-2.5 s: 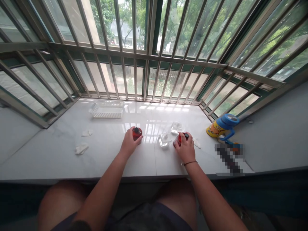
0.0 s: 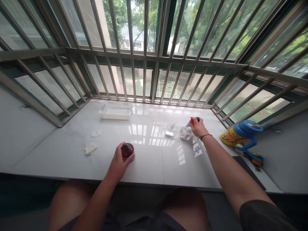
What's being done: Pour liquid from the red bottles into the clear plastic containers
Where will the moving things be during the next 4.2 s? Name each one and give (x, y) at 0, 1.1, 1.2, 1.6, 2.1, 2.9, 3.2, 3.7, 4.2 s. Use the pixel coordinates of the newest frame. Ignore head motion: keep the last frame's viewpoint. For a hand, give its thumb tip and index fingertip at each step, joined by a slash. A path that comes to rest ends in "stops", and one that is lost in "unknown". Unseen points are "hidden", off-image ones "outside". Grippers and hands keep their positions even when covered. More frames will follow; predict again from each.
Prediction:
red bottle: (193, 123) (185, 132) stops
clear square plastic container: (186, 133) (173, 149) (173, 149) (172, 149) (149, 172) (151, 167) stops
white pump top with tube: (188, 130) (176, 147) (176, 147) (165, 154) (150, 164) (152, 163) stops
left hand: (132, 154)/(124, 143) (132, 154)/(125, 143) (132, 154)/(125, 143) (134, 158)/(116, 142) (152, 180)/(144, 159) (153, 173)/(150, 157) stops
right hand: (190, 125)/(191, 118) (183, 131)/(186, 122) (185, 131)/(190, 122) (171, 148)/(174, 141) (147, 165)/(149, 160) (170, 161)/(171, 155) (152, 172)/(156, 161) (153, 172)/(161, 159) (149, 176)/(160, 159)

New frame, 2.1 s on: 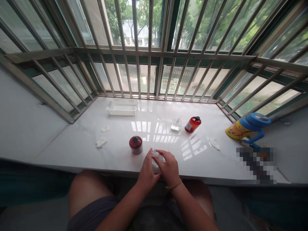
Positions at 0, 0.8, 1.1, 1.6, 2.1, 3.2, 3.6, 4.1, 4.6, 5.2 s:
clear square plastic container: (156, 163) (158, 159) (157, 159) (158, 159) (158, 159) (162, 139) (163, 139) (165, 141) (164, 146) (162, 154)
white pump top with tube: (157, 156) (159, 156) (158, 155) (159, 155) (159, 156) (169, 130) (174, 125) (174, 128) (173, 136) (177, 146)
left hand: (161, 170)/(152, 150) (161, 164)/(157, 149) (161, 163)/(157, 149) (161, 164)/(157, 149) (161, 164)/(156, 149) (171, 145)/(160, 129) (172, 144)/(161, 128) (174, 147)/(164, 131) (171, 153)/(164, 137) (168, 161)/(163, 147)
right hand: (155, 156)/(157, 151) (177, 152)/(178, 147) (161, 161)/(164, 152) (161, 162)/(168, 150) (157, 166)/(168, 151) (166, 136)/(173, 120) (170, 131)/(180, 112) (171, 133)/(181, 118) (171, 141)/(178, 129) (176, 150)/(182, 141)

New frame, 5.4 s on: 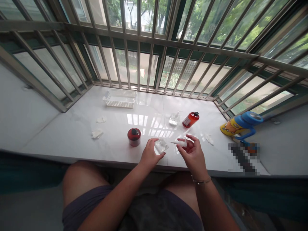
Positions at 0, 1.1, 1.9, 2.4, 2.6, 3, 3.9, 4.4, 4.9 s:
red bottle: (134, 137) (134, 137) (135, 139) (143, 151) (142, 152) (143, 150) (143, 151) (145, 151) (146, 151)
white pump top with tube: (181, 144) (211, 139) (214, 140) stops
black bottle cap: (134, 132) (134, 132) (134, 136) (144, 150) stops
left hand: (163, 153)/(159, 140) (158, 158)/(154, 146) (141, 143)/(134, 131) (147, 157)/(143, 144) (145, 157)/(142, 143) (145, 157)/(141, 143) (146, 157)/(142, 143) (144, 157)/(142, 146) (145, 157)/(145, 147)
right hand: (178, 146)/(185, 137) (209, 140)/(213, 140) (166, 157)/(168, 150) (146, 157)/(149, 146) (140, 153)/(143, 144) (145, 152)/(143, 139) (147, 152)/(147, 139) (146, 153)/(148, 141) (144, 153)/(147, 140)

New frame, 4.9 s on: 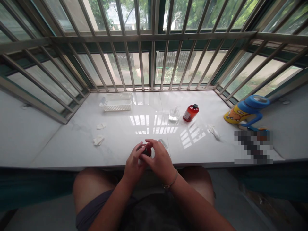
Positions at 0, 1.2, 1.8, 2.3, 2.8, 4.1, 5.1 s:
black bottle cap: (144, 150) hidden (144, 150) hidden hidden (191, 140) (195, 141)
left hand: (146, 158)/(144, 149) (147, 158)/(143, 148) (150, 159)/(139, 147) (148, 158)/(140, 147) (147, 158)/(139, 147) (151, 159)/(141, 148) (150, 165)/(141, 143)
right hand: (144, 154)/(145, 141) (143, 153)/(142, 148) (148, 155)/(144, 156) (141, 153)/(144, 152) (141, 157)/(141, 152) (190, 142)/(191, 142) (158, 156)/(162, 137)

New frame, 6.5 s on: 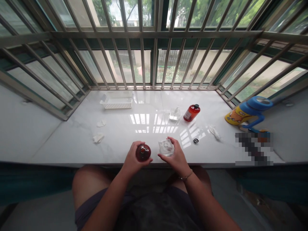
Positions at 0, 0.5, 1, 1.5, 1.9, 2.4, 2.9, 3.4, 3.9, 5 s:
red bottle: (143, 152) (145, 155) (144, 153) (149, 156) (150, 156) (150, 156) (150, 157) (148, 156) stops
clear square plastic container: (166, 148) (167, 152) (164, 151) (166, 153) (165, 153) (163, 153) (161, 153) (157, 152) (154, 152) (152, 152)
left hand: (151, 159)/(144, 143) (153, 164)/(143, 146) (151, 161)/(141, 144) (153, 164)/(148, 147) (156, 165)/(149, 148) (156, 166)/(150, 148) (155, 166)/(149, 148) (153, 165)/(147, 148) (152, 165)/(146, 148) (151, 164)/(144, 147)
right hand: (160, 154)/(168, 138) (160, 159)/(168, 142) (157, 160)/(166, 143) (160, 163)/(167, 144) (160, 162)/(165, 144) (162, 163)/(162, 144) (163, 163)/(160, 145) (162, 162)/(156, 144) (161, 161)/(153, 143) (160, 160)/(152, 144)

